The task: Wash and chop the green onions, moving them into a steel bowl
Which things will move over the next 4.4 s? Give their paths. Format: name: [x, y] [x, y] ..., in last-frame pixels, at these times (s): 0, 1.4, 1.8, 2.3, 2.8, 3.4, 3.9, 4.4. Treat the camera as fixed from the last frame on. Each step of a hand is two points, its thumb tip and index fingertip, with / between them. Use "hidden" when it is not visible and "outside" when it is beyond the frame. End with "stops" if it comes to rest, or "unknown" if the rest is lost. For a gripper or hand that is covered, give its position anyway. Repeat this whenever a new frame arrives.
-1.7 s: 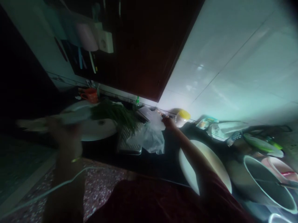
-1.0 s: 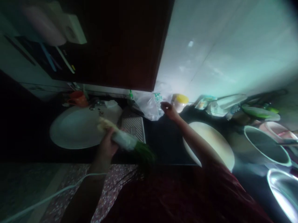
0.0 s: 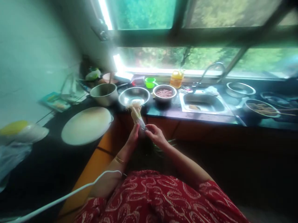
bunch of green onions: [143, 131] [177, 121] [176, 124] [177, 127] [175, 127] [176, 127] [176, 126] [178, 127]
small clear plastic wrapper: [142, 126] [180, 115] [179, 119] [180, 123] [177, 123] [178, 123] [178, 121] [182, 121]
left hand: [138, 123]/[143, 121] [178, 113]/[176, 113] [178, 115]/[176, 116] [179, 120]/[177, 119] [178, 120]/[174, 120] [177, 117]/[176, 118] [178, 113]/[177, 115] [176, 125]/[175, 126]
right hand: [145, 131]/[146, 127] [179, 116]/[179, 117] [179, 119]/[178, 120] [177, 122]/[180, 123] [178, 122]/[177, 123] [175, 123]/[177, 123] [175, 125]/[177, 122] [180, 123]/[179, 125]

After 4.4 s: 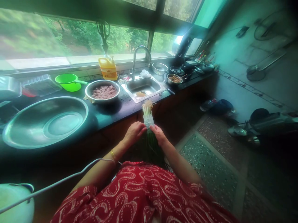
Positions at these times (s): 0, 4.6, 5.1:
bunch of green onions: [150, 129] [135, 92] [135, 92]
left hand: [146, 129]/[145, 130] [122, 65]/[120, 67] [105, 40]/[102, 42]
right hand: [150, 125]/[148, 126] [150, 84]/[149, 86] unknown

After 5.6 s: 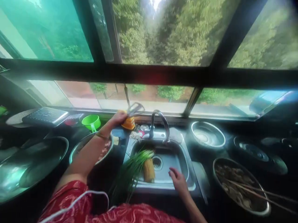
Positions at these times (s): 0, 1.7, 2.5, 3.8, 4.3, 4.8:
bunch of green onions: [131, 170] [141, 167] [138, 169] [140, 165] stops
kitchen scissors: hidden [174, 167] [176, 172] [180, 174] [182, 179] [180, 175]
right hand: [168, 170]/[167, 168] [171, 179]/[172, 172] [172, 179]/[170, 175] [175, 181]/[173, 182] [175, 183]/[172, 184] [175, 181]/[175, 187]

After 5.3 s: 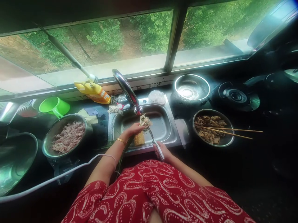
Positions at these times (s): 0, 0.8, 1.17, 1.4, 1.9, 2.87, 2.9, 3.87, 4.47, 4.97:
left hand: [147, 127]/[144, 128] [146, 126]/[145, 125] [148, 130]/[148, 128] [148, 128]/[149, 128] [148, 128]/[148, 129] [148, 128]/[146, 132] [149, 128]/[146, 132] [147, 134]/[147, 135] [144, 127]/[144, 126] [146, 124]/[147, 124]
right hand: [152, 145]/[153, 146] [157, 149]/[157, 143] [156, 148]/[157, 140] [157, 148]/[158, 138] [158, 147]/[158, 139] [155, 149]/[156, 148] [155, 149]/[155, 148] [158, 148]/[158, 147] [157, 139]/[158, 143] unknown

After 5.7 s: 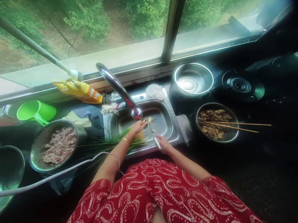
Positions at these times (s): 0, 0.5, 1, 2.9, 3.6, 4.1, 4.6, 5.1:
bunch of green onions: [120, 140] [120, 140] hidden [125, 141] [127, 142] [127, 143] [129, 142] [120, 137]
left hand: [146, 124]/[147, 126] [143, 123]/[141, 123] unknown

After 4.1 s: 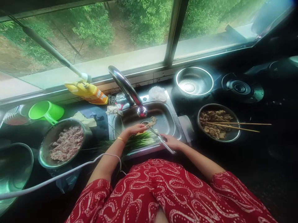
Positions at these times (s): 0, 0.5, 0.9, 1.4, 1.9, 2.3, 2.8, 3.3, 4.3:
bunch of green onions: [130, 142] [132, 142] [124, 136] [131, 140] [131, 140] [131, 140] [133, 138] [131, 140] [137, 138]
kitchen scissors: [160, 138] [160, 135] [156, 140] [57, 74] [48, 51] [42, 43] stops
left hand: [148, 128]/[144, 132] [149, 126]/[147, 130] [152, 141]/[155, 132] [53, 82]/[68, 92] [47, 51]/[58, 59] [86, 87]/[88, 85] [140, 126]/[137, 125] [142, 124]/[142, 124] [144, 121]/[144, 120]
right hand: [159, 144]/[157, 138] [158, 139]/[157, 138] [156, 144]/[152, 142] [153, 130]/[150, 127] [156, 136]/[156, 133] [155, 134]/[153, 132] [155, 134]/[153, 132] [142, 119]/[142, 121] [141, 116]/[139, 118]

